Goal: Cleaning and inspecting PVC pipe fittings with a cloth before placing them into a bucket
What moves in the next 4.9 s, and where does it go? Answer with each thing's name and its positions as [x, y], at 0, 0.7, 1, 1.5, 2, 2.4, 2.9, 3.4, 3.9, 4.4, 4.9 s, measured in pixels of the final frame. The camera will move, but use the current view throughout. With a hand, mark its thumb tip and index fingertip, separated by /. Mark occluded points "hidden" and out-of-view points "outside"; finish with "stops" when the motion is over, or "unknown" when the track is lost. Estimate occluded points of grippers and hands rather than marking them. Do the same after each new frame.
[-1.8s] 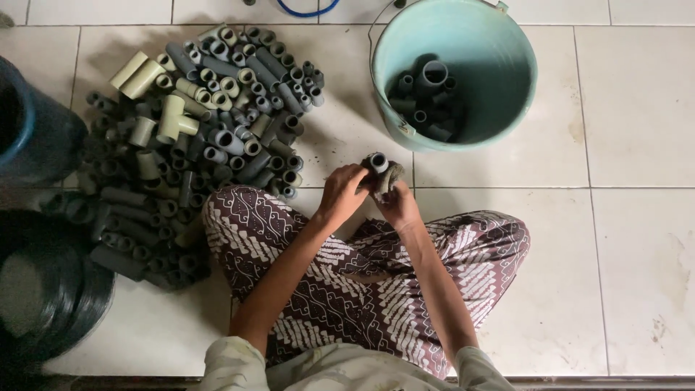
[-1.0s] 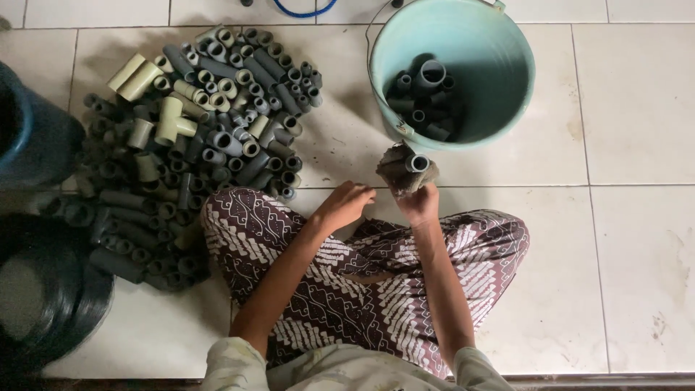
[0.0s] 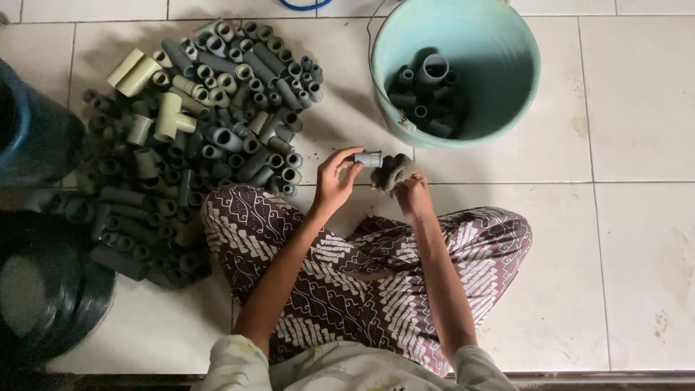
dirty gray cloth: [393, 173] [393, 172] [386, 176] [379, 175] [375, 177] [372, 176] [369, 177] [365, 170] [374, 178] [377, 186] [375, 174]
short gray PVC fitting: [368, 160] [374, 163] [423, 115] hidden hidden hidden hidden hidden hidden hidden hidden
narrow gray PVC fitting: hidden hidden hidden hidden hidden hidden hidden [329, 61] [357, 169] stops
left hand: [361, 164]/[363, 149] [377, 178]/[369, 153] [428, 135]/[423, 103] [430, 115]/[432, 113] [453, 62]/[440, 65] [312, 31]/[308, 17] [324, 57]/[312, 54] [330, 68]/[324, 54] [355, 171]/[360, 162] [361, 178]/[363, 164] [361, 177]/[356, 168]
right hand: [395, 183]/[396, 187] [390, 180]/[404, 191] [388, 181]/[394, 189] [381, 179]/[382, 184] [380, 178]/[390, 171] [374, 181]/[372, 182] [373, 181]/[375, 184] [367, 178]/[371, 169] [363, 167]/[379, 158] [372, 167]/[379, 166] [375, 170]/[372, 179]

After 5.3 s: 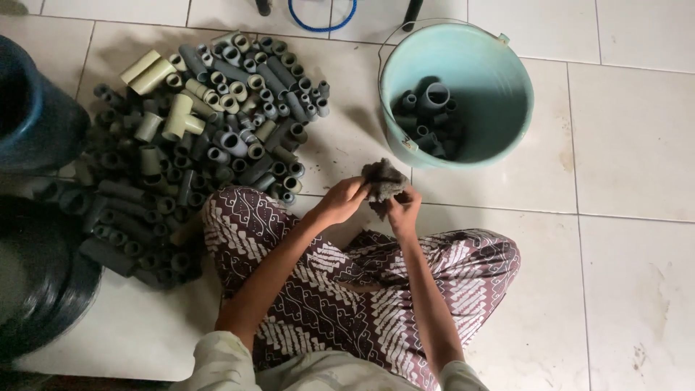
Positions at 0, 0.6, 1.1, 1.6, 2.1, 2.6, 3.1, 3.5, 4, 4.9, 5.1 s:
dirty gray cloth: [383, 182] [386, 184] [381, 188] [390, 188] [383, 190] [378, 199] [393, 187] [376, 210] [381, 207] [376, 208] [378, 215]
narrow gray PVC fitting: [368, 185] [367, 180] [366, 186] [372, 192] [363, 195] [368, 190] [367, 177] [364, 193] [367, 204] [367, 202] [370, 199]
left hand: [369, 185]/[368, 195] [366, 179]/[363, 193] [359, 193]/[356, 189] [372, 187]/[358, 202] [365, 186]/[360, 206] [370, 197]/[363, 188] [362, 178]/[362, 185] [364, 195]/[368, 189] [361, 206]/[367, 197] [363, 202]/[362, 199] [368, 200]/[373, 190]
right hand: [385, 184]/[383, 192] [382, 198]/[384, 202] [377, 199]/[386, 193] [383, 203]/[382, 200] [383, 203]/[386, 214] [380, 201]/[372, 204] [390, 193]/[385, 192] [375, 205]/[390, 217] [370, 212]/[377, 212] [368, 211]/[381, 214] [375, 202]/[391, 216]

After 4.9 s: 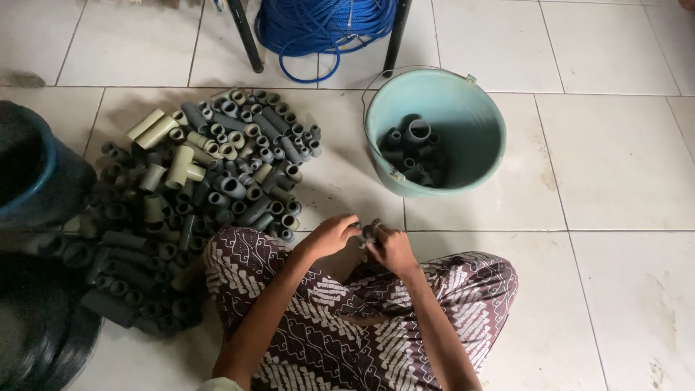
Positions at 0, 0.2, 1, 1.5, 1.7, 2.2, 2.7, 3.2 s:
dirty gray cloth: [371, 236] [373, 242] [377, 233] [377, 217] [381, 222] [384, 221] [376, 233] [368, 223]
narrow gray PVC fitting: [362, 230] [365, 226] [362, 232] [373, 214] [374, 213] [363, 216] [361, 215] [353, 212]
left hand: [358, 230]/[357, 227] [363, 228]/[367, 218] [360, 223]/[352, 239] [369, 227]/[369, 227] [367, 226]/[362, 216] [373, 222]/[366, 211] [373, 221]/[374, 203] [363, 210]/[353, 214]
right hand: [364, 239]/[376, 242] [369, 229]/[386, 242] [372, 236]/[379, 239] [365, 220]/[376, 234] [376, 219]/[387, 237] [378, 219]/[388, 226] [368, 227]/[375, 242] [369, 222]/[369, 228]

